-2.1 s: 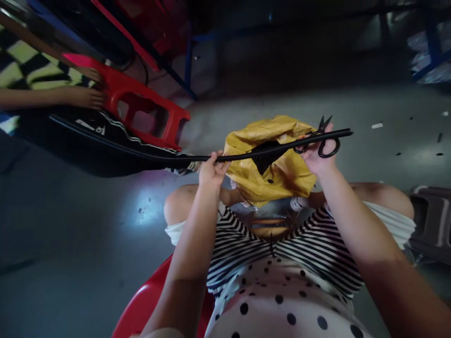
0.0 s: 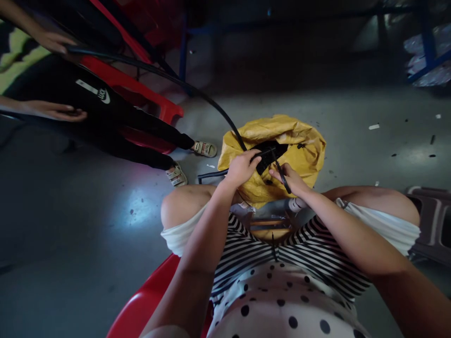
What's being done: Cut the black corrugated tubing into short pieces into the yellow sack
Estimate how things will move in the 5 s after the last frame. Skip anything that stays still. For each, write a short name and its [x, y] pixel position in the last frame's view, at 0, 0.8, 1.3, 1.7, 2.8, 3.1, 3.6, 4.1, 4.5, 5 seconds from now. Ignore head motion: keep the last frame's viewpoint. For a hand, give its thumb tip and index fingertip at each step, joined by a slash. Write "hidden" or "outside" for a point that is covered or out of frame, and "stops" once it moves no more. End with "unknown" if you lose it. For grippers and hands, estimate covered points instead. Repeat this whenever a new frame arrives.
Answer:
black corrugated tubing: [233, 171] [235, 175] [234, 175] [234, 174] [237, 180] [235, 177] [237, 178] [236, 180] [234, 177] [237, 179]
left hand: [259, 158]/[263, 154] [258, 165]/[263, 162] [258, 170]/[263, 167] [254, 165]/[258, 161] [257, 171]/[258, 168] [255, 167]/[256, 164] [260, 171]/[263, 168] [258, 173]/[258, 171] [254, 168]/[255, 167] [259, 172]/[261, 170]
right hand: [268, 170]/[280, 174] [267, 172]/[278, 180] [267, 179]/[279, 184] [268, 173]/[278, 180] [267, 176]/[277, 183] [267, 178]/[273, 181] stops

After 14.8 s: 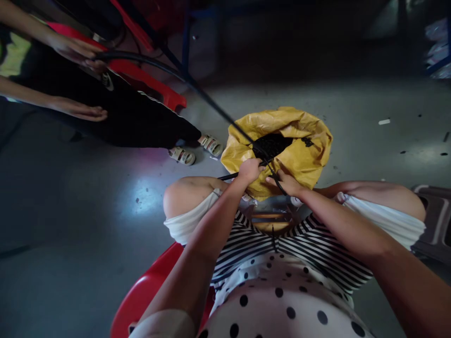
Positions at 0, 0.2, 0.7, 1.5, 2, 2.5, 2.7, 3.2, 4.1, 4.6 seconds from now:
black corrugated tubing: [240, 173] [240, 173] [238, 172] [236, 170] [249, 166] [254, 159] [250, 162] [244, 169] [244, 165] [222, 161]
black scissors: [276, 177] [275, 176] [277, 173] [276, 175] [281, 171] [277, 166] [281, 159] [283, 161] [274, 161] [287, 177]
left hand: [264, 167]/[262, 166] [263, 166]/[261, 164] [258, 167]/[259, 163] [255, 169]/[257, 168] [273, 158]/[269, 158] [275, 150]/[271, 156] [273, 156]/[268, 156] [274, 165]/[272, 161] [265, 164]/[267, 160] [242, 166]/[247, 159]
right hand: [265, 179]/[275, 179] [265, 179]/[275, 180] [268, 174]/[276, 178] [268, 176]/[276, 181] [267, 170]/[282, 173] [266, 170]/[278, 159] [272, 161]/[278, 154] [275, 160]/[280, 151] [276, 163]/[275, 151] unknown

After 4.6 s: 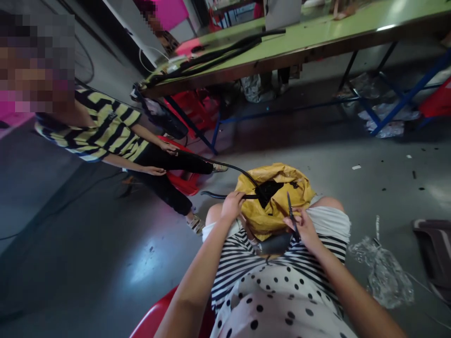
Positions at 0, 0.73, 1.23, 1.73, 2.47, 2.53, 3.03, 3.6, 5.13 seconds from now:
black corrugated tubing: [230, 197] [230, 198] [231, 199] [229, 200] [224, 201] [224, 201] [223, 200] [235, 211] [231, 241]
black scissors: [273, 205] [290, 224] [291, 220] [290, 222] [289, 226] [289, 227] [291, 227] [290, 230] [280, 230]
left hand: [243, 200]/[247, 196] [245, 200]/[247, 196] [249, 202]/[250, 197] [249, 204]/[249, 196] [242, 207]/[243, 203] [241, 208]/[244, 204] [238, 207]/[241, 202] [256, 219]/[261, 214] [257, 246]/[265, 236]

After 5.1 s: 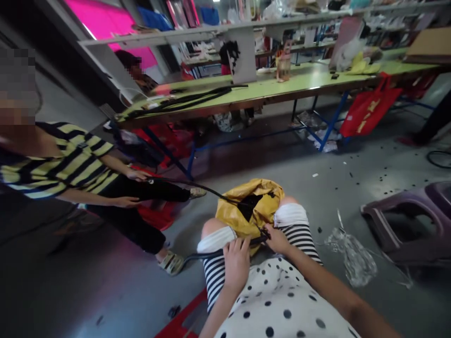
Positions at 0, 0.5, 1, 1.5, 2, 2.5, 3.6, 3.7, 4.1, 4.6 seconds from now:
black corrugated tubing: [222, 252] [219, 267] [222, 265] [217, 257] [213, 248] [199, 240] [213, 249] [212, 249] [203, 252] [207, 239]
black scissors: [265, 233] hidden hidden hidden hidden hidden [263, 227] [263, 226] [261, 226] [259, 219]
left hand: [247, 249]/[253, 238] [243, 257]/[248, 248] [234, 258]/[239, 252] [235, 242]/[233, 239] [233, 226]/[232, 224] [243, 220]/[243, 219] [242, 222]/[241, 218] [241, 222]/[241, 217] [241, 220]/[241, 216] [236, 216]/[235, 209]
right hand: [263, 240]/[262, 231] [263, 232]/[258, 227] [260, 237]/[262, 235] [263, 225]/[262, 221] [266, 228]/[266, 222] unknown

